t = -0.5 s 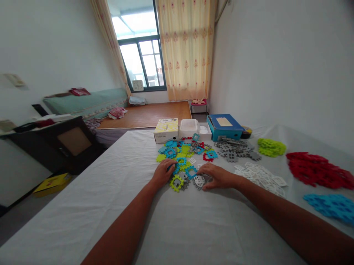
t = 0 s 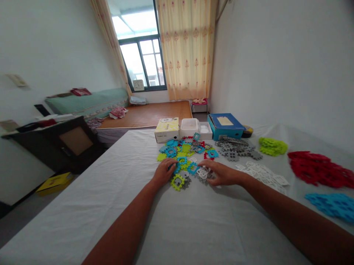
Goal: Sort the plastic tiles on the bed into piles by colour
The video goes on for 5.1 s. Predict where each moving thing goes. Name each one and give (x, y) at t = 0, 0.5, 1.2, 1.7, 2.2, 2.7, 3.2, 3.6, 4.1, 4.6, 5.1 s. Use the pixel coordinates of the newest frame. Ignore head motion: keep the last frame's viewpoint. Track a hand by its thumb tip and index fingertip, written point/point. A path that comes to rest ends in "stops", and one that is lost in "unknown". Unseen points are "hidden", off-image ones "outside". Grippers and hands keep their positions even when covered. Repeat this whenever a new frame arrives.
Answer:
grey gear tile: (206, 175) (205, 162) (206, 161) (204, 159) (235, 142) hidden hidden hidden hidden hidden hidden
blue gear tile: (193, 169) (195, 167) (198, 165) (189, 167) (189, 167) (189, 167) (200, 163) (234, 142) stops
white pentagon tile: (202, 173) (204, 165) (203, 173) (203, 173) (203, 173) (203, 173) (203, 173) (203, 173) (202, 173) (197, 177) (197, 177)
left hand: (175, 165)/(179, 163) (175, 164)/(179, 163) (177, 165)/(180, 160) (185, 169)/(185, 167) (182, 167)/(184, 162) (182, 167)/(184, 164) (183, 169)/(186, 165) (179, 166)/(183, 163) (174, 162)/(177, 160) stops
right hand: (210, 181)/(198, 167) (213, 166)/(203, 156) (207, 161)/(206, 160) (206, 159)/(206, 157) (238, 143)/(238, 141) (221, 148)/(218, 145) (204, 160)/(202, 157) (238, 139)/(238, 137) (205, 177)/(201, 168) (203, 176)/(199, 169) (203, 178)/(201, 176)

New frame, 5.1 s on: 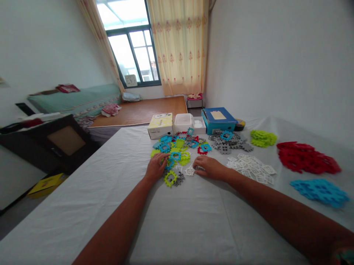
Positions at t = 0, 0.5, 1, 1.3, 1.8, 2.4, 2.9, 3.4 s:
right hand: (196, 172)/(194, 170) (202, 170)/(198, 166) (203, 160)/(199, 160) (193, 176)/(189, 169) (195, 168)/(195, 168) (210, 158)/(207, 156) (205, 166)/(202, 165) (215, 158)/(211, 159)

